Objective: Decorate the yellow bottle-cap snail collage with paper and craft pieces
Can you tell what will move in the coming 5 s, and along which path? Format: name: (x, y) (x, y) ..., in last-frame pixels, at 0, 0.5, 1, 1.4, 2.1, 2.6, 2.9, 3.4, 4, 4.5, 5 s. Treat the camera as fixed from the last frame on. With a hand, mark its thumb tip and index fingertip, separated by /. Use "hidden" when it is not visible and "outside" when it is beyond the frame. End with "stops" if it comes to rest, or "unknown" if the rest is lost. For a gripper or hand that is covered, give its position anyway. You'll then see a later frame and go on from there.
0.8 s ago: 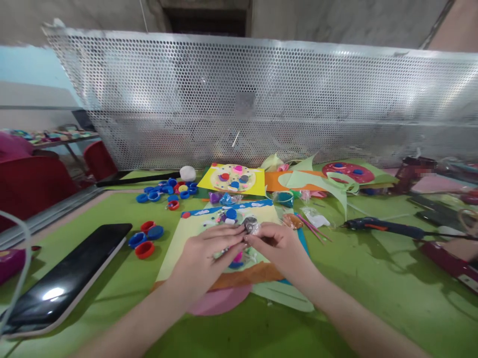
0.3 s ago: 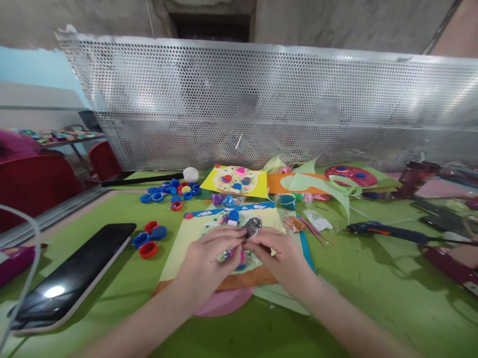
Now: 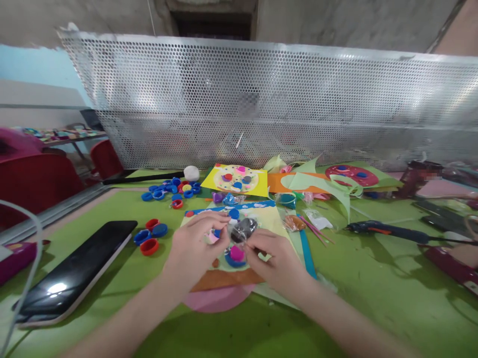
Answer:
black clay in clear plastic bag: (243, 230) (235, 241) (236, 244) (236, 247) (234, 241) (240, 246) (231, 236) (235, 240) (227, 231) (229, 233) (231, 238)
small piece of black clay: hidden hidden hidden hidden hidden hidden (265, 218) (269, 216) (274, 213) (270, 222) (257, 232)
left hand: (226, 228)/(226, 235) (242, 248)/(243, 231) (244, 247)/(244, 224) (237, 251)/(245, 236) (237, 244)/(239, 230) (240, 246)/(244, 237) (235, 238)/(233, 225) (236, 245)/(238, 234) (236, 238)/(228, 224) (232, 240)/(229, 225) (234, 242)/(232, 231)
right hand: (251, 248)/(259, 263) (255, 239)/(259, 240) (255, 247)/(244, 237) (257, 255)/(249, 251) (255, 243)/(250, 238) (258, 254)/(258, 254) (271, 219)/(267, 217) (254, 246)/(250, 238) (271, 209)/(278, 213) (265, 216)/(270, 222) (255, 238)/(252, 231)

